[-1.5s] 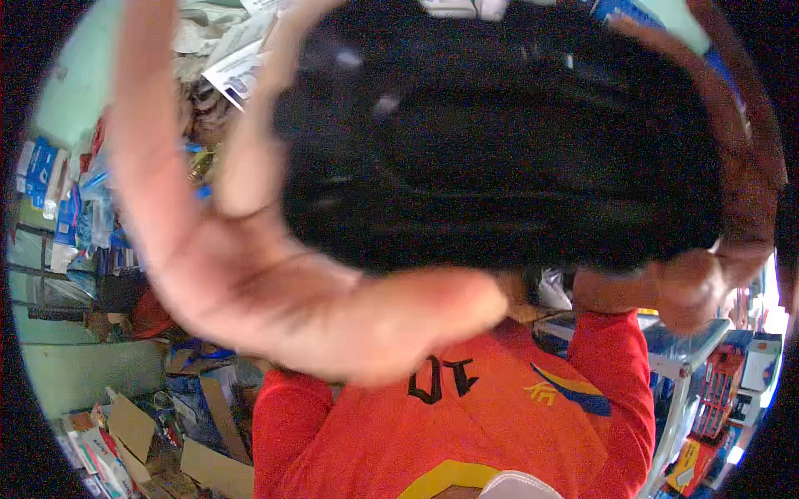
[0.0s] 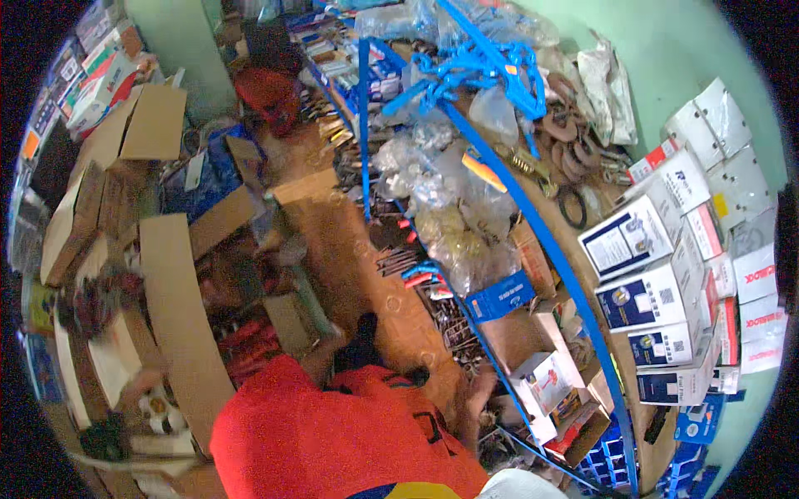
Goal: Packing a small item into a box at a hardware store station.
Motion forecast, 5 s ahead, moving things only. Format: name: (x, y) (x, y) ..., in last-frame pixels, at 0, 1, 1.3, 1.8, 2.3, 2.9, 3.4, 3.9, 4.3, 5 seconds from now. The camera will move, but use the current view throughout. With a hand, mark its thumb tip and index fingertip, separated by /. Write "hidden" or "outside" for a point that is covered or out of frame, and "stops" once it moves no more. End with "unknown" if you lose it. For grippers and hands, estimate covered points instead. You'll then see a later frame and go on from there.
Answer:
dark red and grey rag: (97, 306) (97, 306) (97, 306) (97, 306) (97, 306) (97, 306) (97, 306) (213, 207) (221, 177) (333, 114)
left hand: (363, 326)/(360, 325) (330, 307)/(329, 307) (330, 300)/(329, 301) (322, 274)/(318, 265) (292, 173)/(292, 173) (349, 211)/(349, 212) (298, 224)/(300, 221) (289, 234)/(292, 226) (276, 223)/(281, 214) (328, 146)/(335, 149)
right hand: (471, 378)/(483, 370) (422, 303)/(426, 304) (389, 248)/(398, 254) (384, 227)/(390, 232) (381, 206)/(383, 207) (192, 212)/(179, 200) (99, 305)/(84, 290) (199, 168)/(205, 159) (281, 214)/(275, 190) (339, 162)/(346, 153)

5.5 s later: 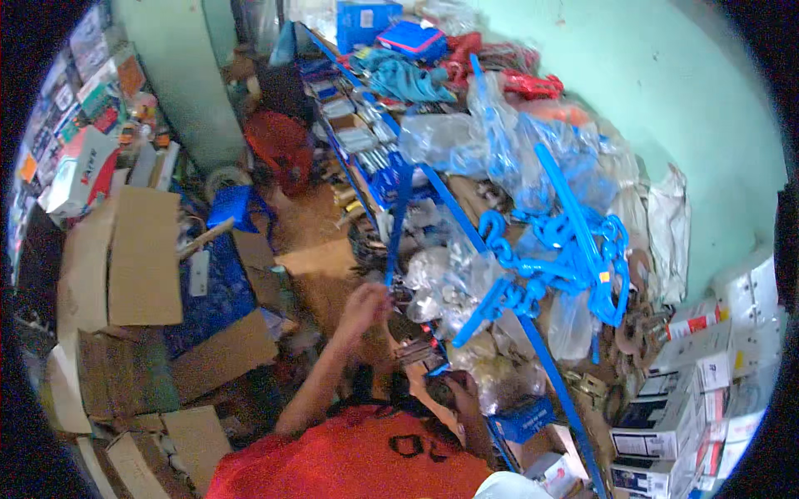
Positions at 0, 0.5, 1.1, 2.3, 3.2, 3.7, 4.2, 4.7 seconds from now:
dark red and grey rag: (443, 390) (475, 419) hidden hidden (742, 238) (732, 398) (684, 404) (638, 452)
torn blue MPE box: (413, 40) (413, 40) (422, 41) outside hidden (730, 390) (717, 398) (685, 422)
left hand: (382, 288)/(388, 289) (407, 162)/(410, 165) (418, 48)/(399, 34) outside unknown
right hand: (448, 381)/(452, 374) (461, 415)/(469, 407) (465, 414)/(477, 412) (541, 487)/outside unknown

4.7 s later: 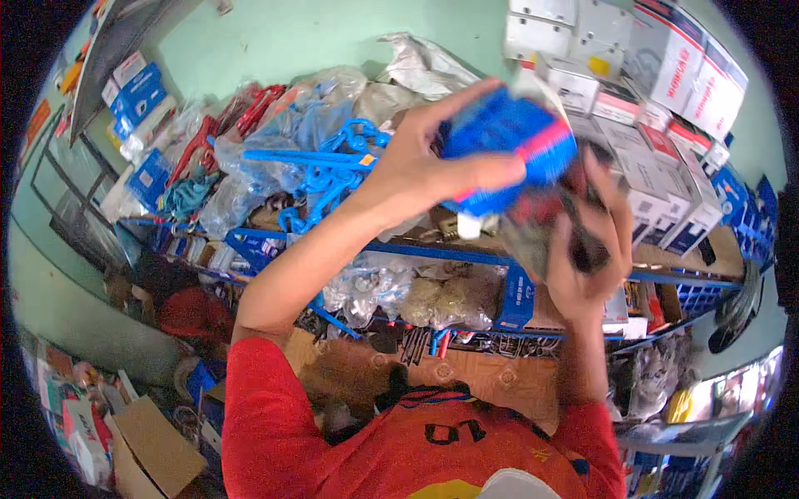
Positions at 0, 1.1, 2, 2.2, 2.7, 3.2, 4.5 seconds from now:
dark red and grey rag: (556, 218) (536, 379) hidden hidden hidden hidden (580, 476)
torn blue MPE box: (506, 147) (403, 78) (424, 94) hidden hidden hidden hidden
left hand: (514, 157)/(484, 83) (423, 77)/(383, 71) (425, 315)/(445, 283) (405, 351)/(412, 348) (487, 365)/(484, 362) (539, 370)/(535, 366) unknown
right hand: (555, 208)/(567, 191) (549, 387)/(560, 371) (511, 438)/(512, 441) (506, 448)/(506, 452) (516, 432)/(514, 437) (542, 440)/(540, 442) (593, 487)/(575, 491)

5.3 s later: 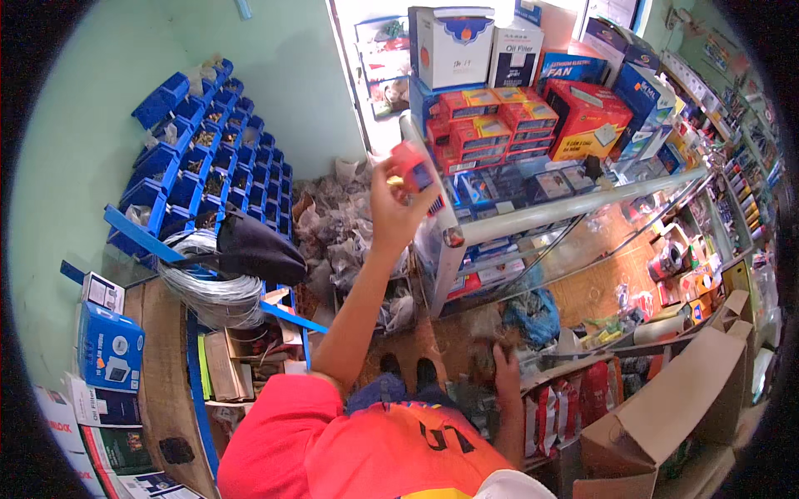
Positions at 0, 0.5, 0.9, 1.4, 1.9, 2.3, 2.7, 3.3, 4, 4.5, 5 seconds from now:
dark red and grey rag: (489, 356) (336, 298) (283, 309) (302, 315) (314, 296) (318, 292) (321, 287) (343, 306) (332, 255) (356, 263) (331, 263)
small red and yellow box: (411, 167) (336, 259) (286, 281) (315, 284) (317, 259) (320, 258) (316, 266) (325, 287) (341, 289) (382, 251) (372, 273)
left hand: (423, 187)/(399, 157) (308, 251)/(341, 243) (272, 278)/(287, 263) (304, 283)/(316, 272) (305, 252)/(323, 240) (299, 253)/(314, 244) (302, 265)/(314, 251) (308, 278)/(321, 268) (325, 266)/(327, 259) (363, 267)/(355, 266) (344, 250)/(335, 250)
right hand: (493, 347)/(495, 344) (344, 322)/(329, 297) (306, 322)/(284, 305) (319, 323)/(299, 307) (339, 303)/(313, 285) (328, 292)/(307, 278) (334, 288)/(315, 274) (357, 303)/(344, 290) (341, 292)/(348, 269) (386, 252)/(378, 247) (381, 263)/(377, 256)

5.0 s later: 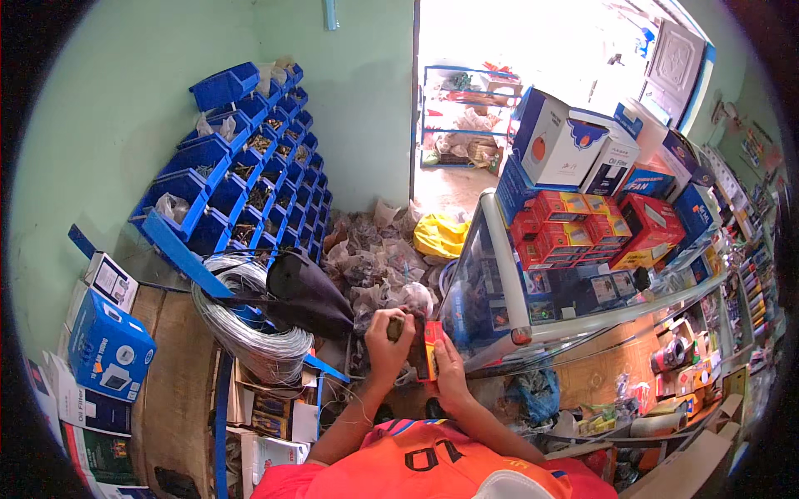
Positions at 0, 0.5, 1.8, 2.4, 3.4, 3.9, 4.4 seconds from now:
dark red and grey rag: (399, 332) (440, 352) (433, 337) (439, 345) (419, 358) (421, 354) (415, 359)
small red and yellow box: (433, 347) (453, 332) (412, 357) (430, 373) (396, 360) (399, 364) (392, 367)
left hand: (416, 323)/(407, 320) (442, 357)/(433, 355) (412, 351)/(413, 349) (449, 383)/(426, 355) (424, 376)/(413, 351) (418, 371)/(407, 346) (410, 381)/(403, 354)
right hand: (444, 338)/(437, 328) (458, 335)/(447, 327) (424, 357)/(423, 353) (436, 345)/(441, 327) (417, 361)/(416, 343) (415, 358)/(412, 341) (414, 364)/(407, 352)

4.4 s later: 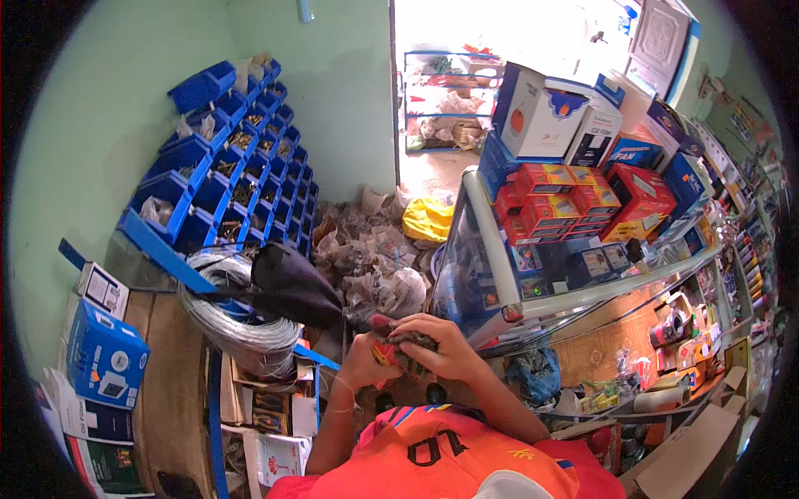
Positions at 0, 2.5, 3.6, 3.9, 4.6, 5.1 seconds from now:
dark red and grey rag: (406, 343) (517, 240) (405, 339) (416, 330) (668, 257) (701, 231)
small red and yellow box: (385, 353) (500, 278) (381, 373) (399, 363) (393, 349) (387, 348)
left hand: (404, 367)/(394, 340) (518, 275)/(509, 279) (361, 350)/(384, 359) (382, 337)/(401, 355) (373, 326)/(398, 329) (375, 354)/(396, 353)
right hand: (405, 349)/(397, 336) (509, 250)/(508, 229) (398, 348)/(403, 335) (411, 343)/(419, 331) (608, 301)/(609, 294) (702, 80)/(700, 75)

